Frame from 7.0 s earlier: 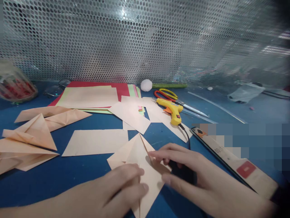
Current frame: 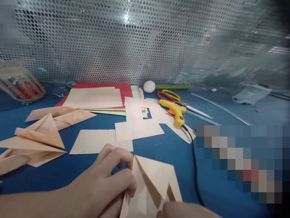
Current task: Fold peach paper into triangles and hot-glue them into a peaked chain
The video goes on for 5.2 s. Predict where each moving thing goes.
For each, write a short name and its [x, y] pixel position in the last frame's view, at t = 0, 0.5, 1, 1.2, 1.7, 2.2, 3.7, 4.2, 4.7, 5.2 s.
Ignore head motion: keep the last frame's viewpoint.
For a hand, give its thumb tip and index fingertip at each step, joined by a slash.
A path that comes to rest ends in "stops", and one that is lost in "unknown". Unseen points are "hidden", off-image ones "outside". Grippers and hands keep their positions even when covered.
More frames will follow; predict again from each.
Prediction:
left hand: [113, 188]/[128, 202] [132, 207]/[149, 190] [125, 186]/[133, 197] [122, 174]/[141, 179] [122, 176]/[140, 179] [130, 216]/[145, 182] [128, 194]/[143, 173] [133, 202]/[141, 168] [137, 202]/[141, 165] [137, 200]/[141, 165]

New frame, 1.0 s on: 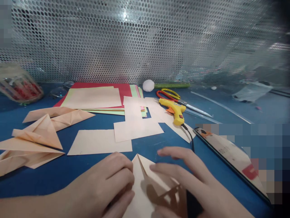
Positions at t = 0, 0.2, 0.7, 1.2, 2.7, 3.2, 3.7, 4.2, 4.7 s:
left hand: [123, 187]/[132, 199] [121, 175]/[139, 180] [121, 177]/[139, 180] outside/[144, 183] [127, 195]/[143, 173] [132, 203]/[141, 169] [136, 203]/[140, 165] [135, 201]/[141, 166] [134, 201]/[143, 165]

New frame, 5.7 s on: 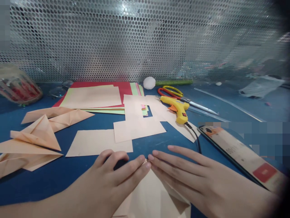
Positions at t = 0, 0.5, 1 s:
left hand: outside/[148, 165] [136, 204]/[146, 166] outside/[146, 167]
right hand: [181, 181]/[149, 169] [181, 192]/[153, 179] [179, 169]/[175, 173]

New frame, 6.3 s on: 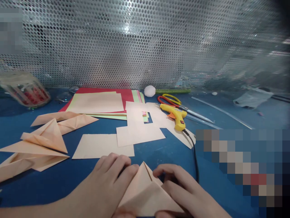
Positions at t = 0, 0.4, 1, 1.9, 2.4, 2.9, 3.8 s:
folded peach origami paper: [146, 193] [151, 179] [158, 163] [150, 167] [146, 161] [148, 177] [143, 166]
left hand: [141, 212]/[138, 169] [125, 188]/[147, 166] [125, 173]/[121, 179] [133, 170]/[129, 193] [136, 169]/[139, 172] [130, 177]/[135, 187] [132, 169]/[121, 202]

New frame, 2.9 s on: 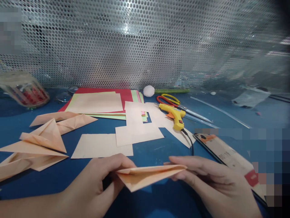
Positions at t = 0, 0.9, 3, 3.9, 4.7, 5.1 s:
folded peach origami paper: [146, 176] [141, 165] [140, 186] [139, 191] stops
left hand: [128, 176]/[133, 185] [131, 168]/[119, 200] [118, 186]/[116, 199] [130, 177]/[125, 182] [116, 185]/[122, 198] [117, 190]/[122, 205]
right hand: [171, 168]/[171, 162] [161, 172]/[164, 181] [177, 187]/[179, 216] [151, 179]/[138, 168] [157, 181]/[143, 188] [158, 196]/[141, 197]

